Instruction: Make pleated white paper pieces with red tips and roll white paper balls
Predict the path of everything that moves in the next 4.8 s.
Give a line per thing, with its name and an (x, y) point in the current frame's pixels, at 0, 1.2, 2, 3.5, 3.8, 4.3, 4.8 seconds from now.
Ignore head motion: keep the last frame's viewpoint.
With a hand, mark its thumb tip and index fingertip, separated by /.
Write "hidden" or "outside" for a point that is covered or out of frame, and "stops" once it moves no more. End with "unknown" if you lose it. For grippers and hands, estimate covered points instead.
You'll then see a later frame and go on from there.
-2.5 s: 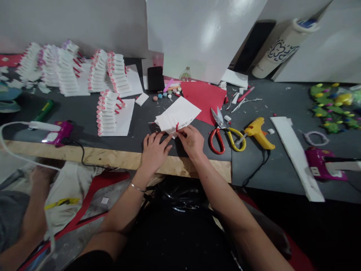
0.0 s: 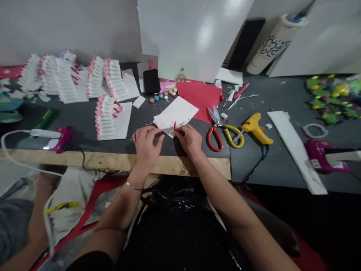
scissors with red and yellow handles: (221, 128) (221, 128) (221, 128) (242, 130) (221, 152) (221, 154) (225, 156)
thin red paper strip: (175, 126) (174, 130) (179, 129) (188, 124) (196, 127) (202, 131) (199, 138)
left hand: (163, 135)/(162, 132) (172, 132)/(173, 131) (180, 134)/(178, 133) (190, 129)/(188, 131) (194, 134)/(192, 133) (199, 139)/(197, 139) (203, 139)/(200, 140)
right hand: (175, 132)/(175, 133) (176, 131)/(175, 132) (177, 136)/(175, 138) (230, 140)/(227, 126) (212, 160)/(214, 145) (215, 159)/(215, 149) (218, 158)/(219, 153)

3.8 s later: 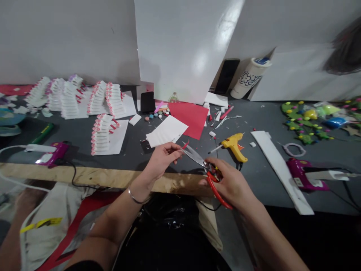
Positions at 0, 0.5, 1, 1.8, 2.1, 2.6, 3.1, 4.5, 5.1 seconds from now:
scissors with red and yellow handles: (209, 170) (209, 172) (213, 175) (215, 155) stops
thin red paper strip: (184, 146) (190, 150) (188, 156) (171, 160) (169, 152) (168, 147) (168, 146) (168, 146) (168, 151)
left hand: (183, 153)/(181, 152) (187, 157)/(186, 157) (191, 158)/(189, 158) (170, 162)/(170, 161) (163, 153)/(162, 148) (161, 149)/(161, 136) (162, 149)/(162, 137) (147, 146)/(143, 135) (168, 154)/(169, 151)
right hand: (200, 178)/(203, 163) (203, 177)/(204, 167) (206, 177)/(208, 170) (172, 164)/(168, 163) (169, 155)/(167, 155) (168, 149)/(166, 149) (167, 149)/(165, 149) (167, 148)/(165, 148) (168, 152)/(165, 153)

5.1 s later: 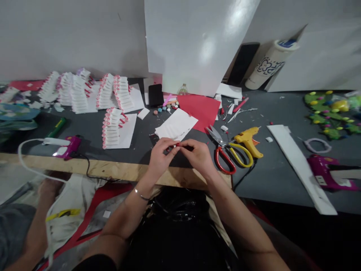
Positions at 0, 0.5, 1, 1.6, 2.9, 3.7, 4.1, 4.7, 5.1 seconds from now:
scissors with red and yellow handles: (227, 149) (223, 147) (218, 158) (209, 176) (224, 144) stops
pleated white paper on white card: (177, 125) (177, 125) (177, 125) (177, 125) (177, 125) (177, 125) (180, 122) (184, 119) (184, 118)
thin red paper strip: (178, 145) (177, 150) (184, 152) (181, 154) (180, 152) (177, 141) (179, 137) (181, 132) (181, 132)
left hand: (179, 148)/(180, 145) (179, 152)/(177, 153) (184, 153)/(183, 154) (187, 159)/(185, 159) (181, 154)/(180, 153) (172, 145)/(166, 127) (173, 137)/(171, 125) (177, 133)/(174, 120) (177, 133)/(174, 120)
right hand: (178, 146)/(176, 147) (228, 158)/(227, 151) unknown

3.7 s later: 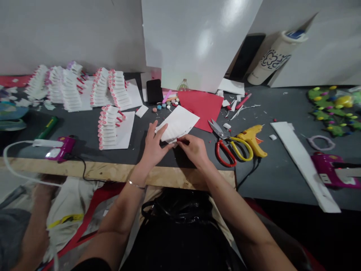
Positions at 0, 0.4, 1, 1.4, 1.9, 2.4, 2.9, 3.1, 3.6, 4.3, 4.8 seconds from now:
pleated white paper on white card: (178, 123) (181, 120) (185, 116) (185, 116) (185, 116) (186, 116) (186, 117) (185, 117) (182, 117) (180, 121) (172, 124)
thin red paper strip: (178, 140) (180, 136) (182, 131) (182, 131) (182, 130) (182, 130) (182, 130) (182, 131) hidden hidden hidden
left hand: (173, 144)/(167, 126) (174, 136)/(171, 123) (178, 132)/(175, 118) (178, 131)/(175, 117) (178, 131)/(175, 118) (178, 131)/(174, 117) (178, 131)/(175, 117) (179, 132)/(174, 116) (171, 133)/(166, 114) (160, 131)/(163, 119) (155, 132)/(159, 124)
right hand: (179, 142)/(176, 143) (181, 139)/(177, 138) (182, 134)/(180, 132) (181, 133)/(180, 132) (182, 132)/(179, 133) (181, 132)/(179, 132) (182, 132)/(179, 132) (182, 133)/(180, 131) (188, 133)/(186, 131) (201, 128)/(198, 125) (185, 100)/(183, 102)

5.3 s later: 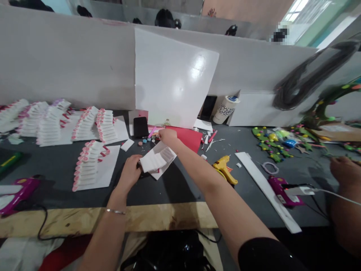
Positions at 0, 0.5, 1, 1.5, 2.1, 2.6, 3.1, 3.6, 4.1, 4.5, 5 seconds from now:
pleated white paper on white card: (158, 160) (158, 163) (150, 172) (156, 174) (163, 157) (166, 156) (168, 155) stops
red paper sheet: (189, 139) (189, 139) (178, 144) (188, 141) stops
left hand: (141, 166)/(145, 160) (141, 168)/(143, 162) (136, 158)/(138, 157) (144, 163)/(144, 159) (149, 162)/(147, 158) (149, 166)/(151, 155) (145, 165)/(151, 152) (145, 166)/(151, 154) (147, 166)/(152, 154) stops
right hand: (161, 137)/(160, 138) (166, 134)/(163, 133) (175, 143)/(179, 142) (162, 140)/(160, 140) (173, 142)/(171, 142) (173, 168)/(171, 168) (170, 167)/(168, 166) (170, 169)/(169, 169) (171, 168)/(170, 168) (172, 167)/(169, 166) (175, 167)/(173, 167)

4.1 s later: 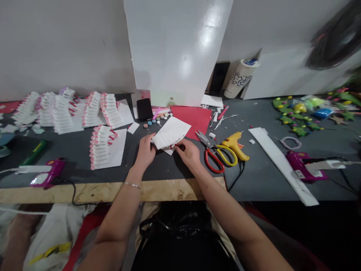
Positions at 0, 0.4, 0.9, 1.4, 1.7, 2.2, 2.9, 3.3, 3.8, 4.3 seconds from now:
small red paper piece: hidden hidden hidden hidden (214, 116) (216, 138) (196, 157) (193, 145) (190, 150) (178, 154)
left hand: (152, 146)/(156, 135) (154, 146)/(157, 135) (154, 145)/(156, 134) (146, 143)/(150, 129) (142, 142)/(143, 129) (190, 147)/(189, 142) (192, 157)/(194, 156) (191, 147)/(189, 149) (190, 148)/(189, 150) (181, 156)/(181, 158)
right hand: (176, 147)/(176, 147) (177, 147)/(174, 145) (180, 146)/(178, 146) (217, 116)/(212, 115) (215, 117)/(213, 118) (218, 137)/(216, 139) (202, 161)/(201, 163) (198, 149)/(199, 150) (198, 135)/(198, 139) (185, 124)/(184, 127)

